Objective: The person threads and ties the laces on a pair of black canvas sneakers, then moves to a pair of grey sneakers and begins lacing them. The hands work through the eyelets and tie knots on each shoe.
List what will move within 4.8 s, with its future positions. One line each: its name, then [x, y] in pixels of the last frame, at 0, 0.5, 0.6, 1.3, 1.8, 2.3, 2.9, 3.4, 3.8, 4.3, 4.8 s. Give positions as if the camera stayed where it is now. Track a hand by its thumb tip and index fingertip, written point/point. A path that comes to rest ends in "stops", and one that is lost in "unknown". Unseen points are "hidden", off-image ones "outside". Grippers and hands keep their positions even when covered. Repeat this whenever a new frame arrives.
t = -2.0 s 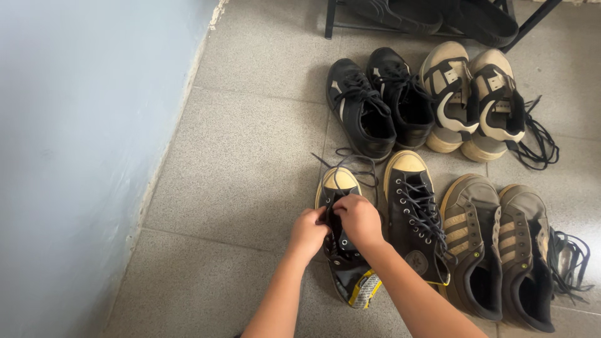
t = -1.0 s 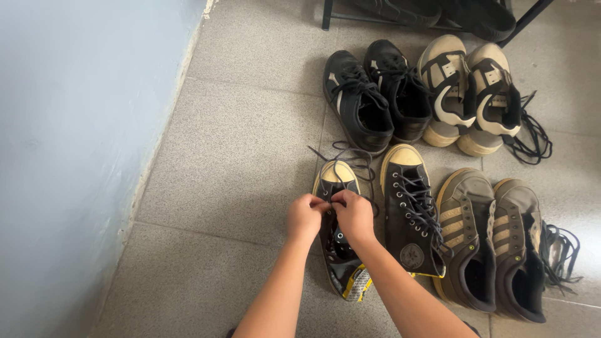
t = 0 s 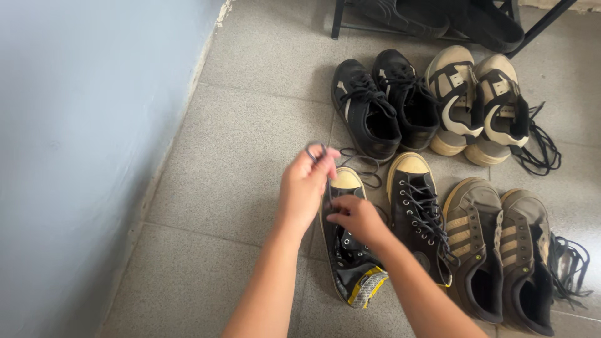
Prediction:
dark shoelace: [330, 178] [337, 177] [336, 171] [331, 184] [318, 181] [314, 182] [315, 186] [325, 197] [300, 197] [299, 199] [298, 202]
left hand: [331, 159]/[338, 160] [331, 187]/[332, 194] [332, 175]/[332, 183] [318, 188]/[312, 190] [335, 169]/[345, 180] [360, 184]/[362, 172] [365, 186]/[365, 170] [305, 180]/[306, 172] [359, 190]/[361, 184] [353, 214]/[348, 221] [348, 225]/[350, 227]
right hand: [332, 215]/[334, 207] [348, 193]/[345, 173] [352, 201]/[350, 182] [329, 202]/[336, 195] [341, 182]/[339, 182] [365, 165]/[359, 171] [382, 161]/[372, 166] [407, 161]/[397, 162] [349, 201]/[346, 213] [345, 227]/[368, 215] [356, 222]/[365, 208]

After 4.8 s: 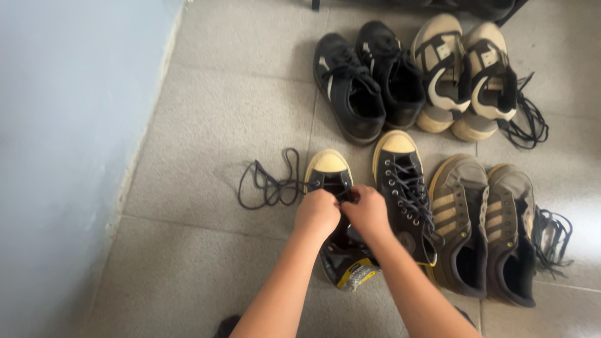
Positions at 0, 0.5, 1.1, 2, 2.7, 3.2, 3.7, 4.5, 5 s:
black high-top canvas sneaker: [340, 225] [351, 222] [351, 218] [350, 218] [337, 224] stops
dark shoelace: [285, 184] [283, 182] [284, 180] [284, 180] [367, 175] [340, 189] [342, 189] [318, 190] [319, 192]
left hand: [335, 205]/[337, 207] [339, 193]/[337, 195] [340, 187]/[342, 189] [343, 195]/[340, 192] [359, 172]/[364, 171] [330, 183]/[321, 181] [321, 206]/[317, 196] stops
right hand: [344, 202]/[353, 188] [358, 201]/[352, 188] [356, 200]/[350, 187] [357, 195]/[350, 186] [478, 98]/[481, 104] [418, 149]/[413, 143] [480, 127]/[472, 126] [339, 194]/[337, 190] [335, 194]/[334, 193]

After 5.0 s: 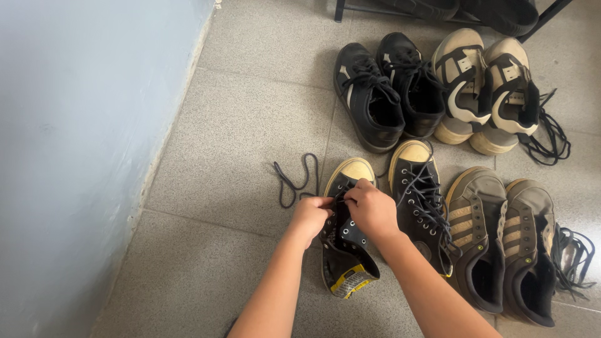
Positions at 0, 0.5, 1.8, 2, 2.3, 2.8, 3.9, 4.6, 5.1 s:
dark shoelace: [332, 198] [330, 199] [312, 178] [303, 190] [304, 190] [323, 182] [321, 196] [313, 211] [297, 210]
left hand: [330, 213]/[334, 201] [329, 208]/[332, 204] [310, 146]/[306, 152] [287, 154]/[288, 170] [289, 216]/[286, 215] [315, 142]/[324, 143] [311, 185]/[312, 190] [296, 119]/[300, 110] [352, 212]/[351, 214]
right hand: [348, 201]/[347, 200] [343, 203]/[343, 197] [331, 207]/[326, 188] [318, 211]/[317, 204] [334, 196]/[328, 191] [332, 192]/[329, 195] [431, 140]/[427, 134] [358, 208]/[372, 208] [368, 222]/[369, 212]

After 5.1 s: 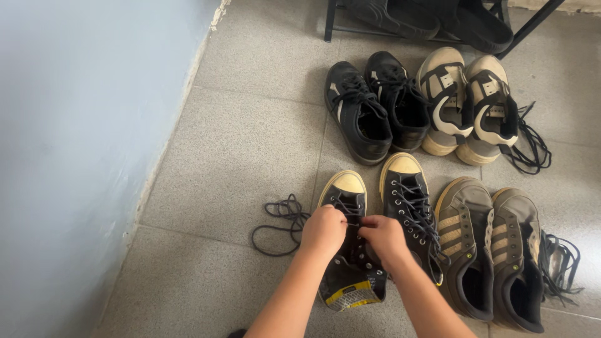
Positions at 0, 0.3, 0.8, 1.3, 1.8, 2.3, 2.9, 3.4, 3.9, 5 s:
dark shoelace: [291, 220] [291, 219] [291, 219] [310, 213] [319, 214] [335, 208] [367, 213] [331, 210] [330, 211] [331, 205]
left hand: [345, 221]/[344, 223] [347, 220]/[348, 219] [351, 221]/[351, 223] [358, 220]/[363, 210] [361, 244]/[364, 246] [318, 203]/[324, 193] [327, 231]/[321, 231] [320, 231]/[324, 225] [319, 231]/[328, 226] [328, 198]/[330, 206]
right hand: [361, 230]/[362, 221] [363, 229]/[360, 221] [364, 226]/[359, 220] [426, 161]/[421, 163] [398, 183]/[396, 180] [355, 220]/[354, 217] [549, 122]/[559, 125] [343, 217]/[341, 215] [341, 229]/[342, 227] [344, 180]/[338, 169]

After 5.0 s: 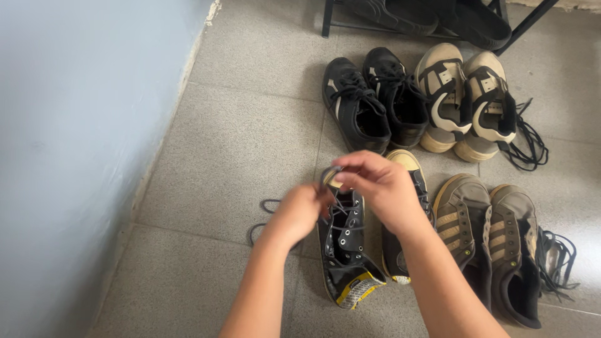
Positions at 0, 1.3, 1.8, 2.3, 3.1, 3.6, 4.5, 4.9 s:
dark shoelace: [332, 204] [304, 228] [293, 242] [294, 240] [295, 240] [372, 219] [360, 214] [345, 213]
left hand: [329, 197]/[332, 205] [285, 200]/[285, 197] [356, 219]/[359, 212] [350, 228]/[350, 229] [352, 231]/[353, 230] [371, 227]/[373, 219] [343, 245]/[330, 233] [329, 247]/[334, 237]
right hand: [346, 179]/[340, 168] [331, 212]/[333, 205] [343, 238]/[355, 234] [367, 237]/[360, 232] [366, 232]/[361, 231] [478, 147]/[468, 153] [410, 185]/[411, 177] [354, 227]/[352, 222]

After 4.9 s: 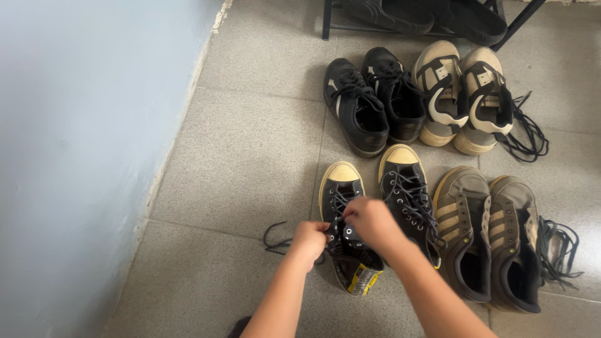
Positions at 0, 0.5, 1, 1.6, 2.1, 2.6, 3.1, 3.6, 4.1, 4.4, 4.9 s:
dark shoelace: [342, 204] [339, 207] [334, 214] [329, 208] [340, 206] [305, 224] [311, 238] [322, 203] [334, 196] [341, 207] [305, 225]
left hand: [329, 238]/[333, 229] [332, 236]/[337, 224] [325, 226]/[327, 228] [315, 205]/[319, 194] [342, 217]/[351, 220] [293, 178]/[301, 183] [313, 212]/[312, 223] [303, 217]/[305, 223] [312, 204]/[319, 203] [340, 195]/[332, 187] [356, 215]/[362, 210]
right hand: [350, 217]/[349, 213] [349, 221]/[348, 217] [343, 224]/[343, 213] [339, 224]/[334, 209] [347, 192]/[341, 185] [325, 214]/[317, 212] [318, 214]/[320, 216] [383, 138]/[374, 141] [390, 156]/[380, 159] [365, 184]/[359, 189] [350, 241]/[356, 231]

